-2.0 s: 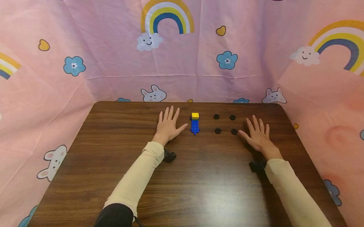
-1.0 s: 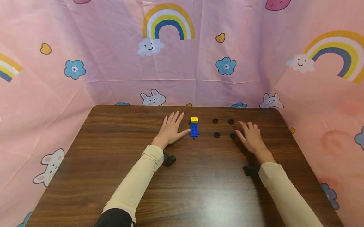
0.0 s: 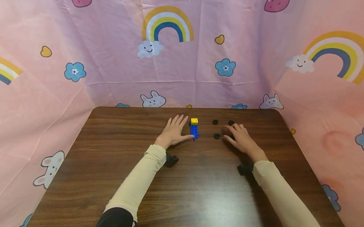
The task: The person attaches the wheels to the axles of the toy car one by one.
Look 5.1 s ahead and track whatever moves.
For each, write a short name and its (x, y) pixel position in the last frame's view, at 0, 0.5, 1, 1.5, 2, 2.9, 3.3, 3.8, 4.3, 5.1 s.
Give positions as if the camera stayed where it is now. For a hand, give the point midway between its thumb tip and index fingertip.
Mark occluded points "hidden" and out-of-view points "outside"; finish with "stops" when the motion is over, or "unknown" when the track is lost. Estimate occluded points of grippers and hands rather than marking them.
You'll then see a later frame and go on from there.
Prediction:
right hand: (218, 131) (215, 135) (213, 136) stops

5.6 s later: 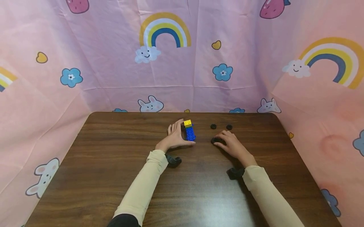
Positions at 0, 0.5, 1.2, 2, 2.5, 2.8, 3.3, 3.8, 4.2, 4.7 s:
black toy wheel: (214, 140) (215, 138) (217, 133) (212, 132) (210, 134) (208, 135) (206, 135) (204, 136) (203, 138) (202, 139)
right hand: (209, 141) (209, 139) (211, 134) (207, 134) (205, 136) (203, 137) (201, 137) (199, 138) (198, 139) (197, 140)

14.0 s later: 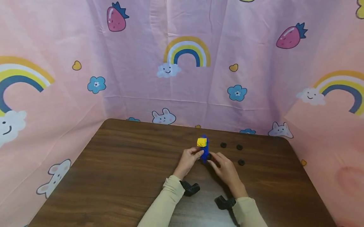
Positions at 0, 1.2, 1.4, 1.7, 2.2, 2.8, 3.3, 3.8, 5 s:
black toy wheel: (241, 163) (241, 163) (241, 163) (241, 163) (241, 163) (241, 163) (241, 163) (242, 161) (245, 154)
right hand: (203, 157) (205, 158) (211, 155) (222, 156) (235, 156) (241, 156) (237, 158) (236, 160) (239, 153)

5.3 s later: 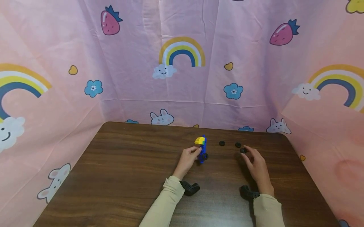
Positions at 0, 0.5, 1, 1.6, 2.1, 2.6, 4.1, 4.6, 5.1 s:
blue and yellow toy car: (202, 148) (204, 149) (205, 151) (207, 153) (208, 154) (210, 155) (213, 157) stops
black toy wheel: (206, 156) (206, 158) (209, 161) (209, 162) (212, 163) (212, 164) (215, 167) stops
black toy wheel: (243, 150) (240, 150) (238, 150) (234, 150) (229, 150) (226, 151) (220, 151) (218, 153) (218, 153)
left hand: (196, 149) (197, 149) (200, 150) (201, 152) (202, 152) (203, 153) stops
right hand: (237, 150) (235, 151) (232, 151) (228, 150) (223, 150) (220, 151) (215, 152) stops

